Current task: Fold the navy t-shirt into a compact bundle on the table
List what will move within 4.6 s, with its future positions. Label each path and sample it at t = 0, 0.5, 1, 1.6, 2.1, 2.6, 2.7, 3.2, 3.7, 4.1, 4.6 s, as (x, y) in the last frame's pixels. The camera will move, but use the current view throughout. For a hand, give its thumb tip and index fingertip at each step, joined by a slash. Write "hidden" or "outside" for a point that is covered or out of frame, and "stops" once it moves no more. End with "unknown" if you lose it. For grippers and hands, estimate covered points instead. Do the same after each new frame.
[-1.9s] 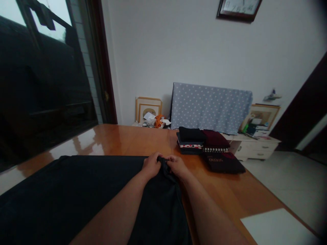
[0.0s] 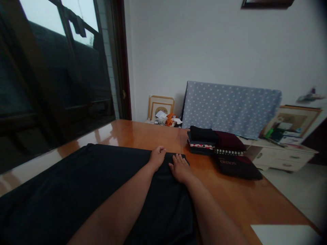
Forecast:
navy t-shirt: (110, 187) (115, 202) (121, 194) (121, 189) (125, 191) (120, 189) (120, 190) (117, 196) (116, 193) (124, 178) (127, 171)
left hand: (165, 150)/(166, 149) (148, 147)/(149, 147) (79, 141)/(82, 143) (91, 146)/(88, 147) unknown
right hand: (169, 164)/(174, 156) (168, 167)/(173, 158) (169, 169)/(172, 161) (176, 177)/(171, 168) (178, 177)/(172, 169) (177, 177)/(173, 169) (176, 176)/(172, 169) (173, 163)/(176, 156) (177, 161)/(177, 155) (176, 147)/(177, 145) (168, 159)/(170, 155)

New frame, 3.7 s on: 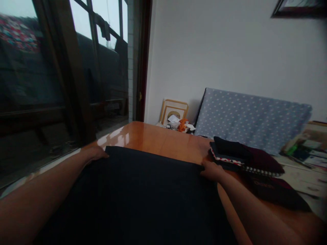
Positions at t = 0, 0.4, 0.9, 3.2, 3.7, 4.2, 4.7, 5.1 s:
navy t-shirt: (141, 201) (149, 186) (152, 179) (153, 181) (159, 186) (159, 186) (157, 185) (159, 183)
left hand: (109, 155)/(103, 153) (112, 144)/(109, 144) (100, 141)/(102, 145) (81, 171)/(80, 166) (67, 173)/(69, 169) (77, 172)/(80, 164) (92, 170)/(95, 163) (100, 174)/(104, 168)
right hand: (204, 174)/(202, 167) (202, 158)/(202, 156) (195, 171)/(196, 165) (220, 194)/(221, 201) (211, 200)/(211, 200) (214, 201)/(212, 199) (212, 202)/(209, 200) (212, 199)/(210, 196)

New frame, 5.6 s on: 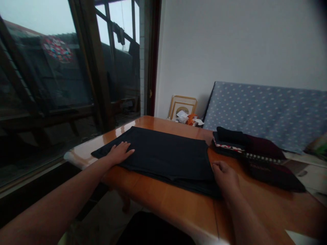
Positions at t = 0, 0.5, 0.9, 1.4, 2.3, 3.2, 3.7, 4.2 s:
left hand: (133, 151)/(131, 145) (200, 177)/(201, 170) (208, 188)/(211, 183) (209, 190)/(211, 183) (146, 159)/(142, 152) (143, 160)/(140, 152) unknown
right hand: (214, 165)/(212, 165) (227, 163)/(227, 164) (223, 162)/(223, 162) (217, 164)/(219, 162) (212, 164)/(214, 162) (215, 164)/(216, 164) (211, 166)/(211, 165) (216, 165)/(216, 166)

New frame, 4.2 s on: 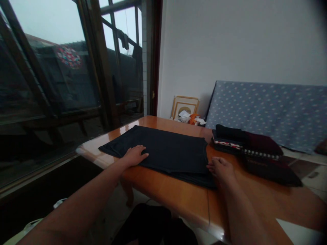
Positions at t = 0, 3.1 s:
navy t-shirt: (162, 152) (155, 150)
left hand: (148, 155)/(146, 149) (115, 142)/(105, 137)
right hand: (212, 159)/(212, 160) (202, 163)/(208, 159)

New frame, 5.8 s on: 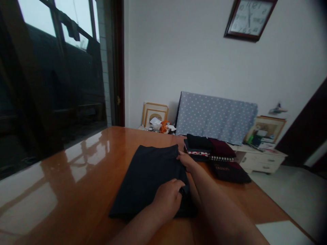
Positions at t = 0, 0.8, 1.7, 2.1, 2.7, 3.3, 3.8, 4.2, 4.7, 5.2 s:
navy t-shirt: (153, 177) (160, 175) (159, 185) (158, 184) (157, 186) (157, 185) (150, 187) (133, 189) (133, 186) (126, 183)
left hand: (175, 196)/(186, 193) (178, 192)/(179, 189) (128, 219)/(134, 205) (125, 205)/(127, 203) (126, 202)/(126, 204) (125, 198)/(116, 202) (108, 190)/(107, 191) (108, 171)/(105, 166) (129, 221)/(137, 207) (110, 205)/(121, 194)

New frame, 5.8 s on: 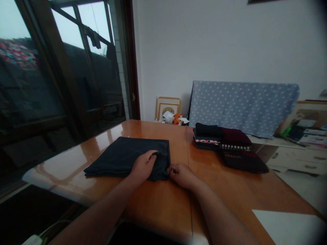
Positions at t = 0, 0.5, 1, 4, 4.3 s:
navy t-shirt: (134, 157) (134, 156) (130, 157) (127, 157) (129, 158)
left hand: (156, 156)/(160, 153) (165, 179)/(168, 172) (165, 174)/(165, 170) (150, 149)/(153, 152) (150, 154)/(153, 155)

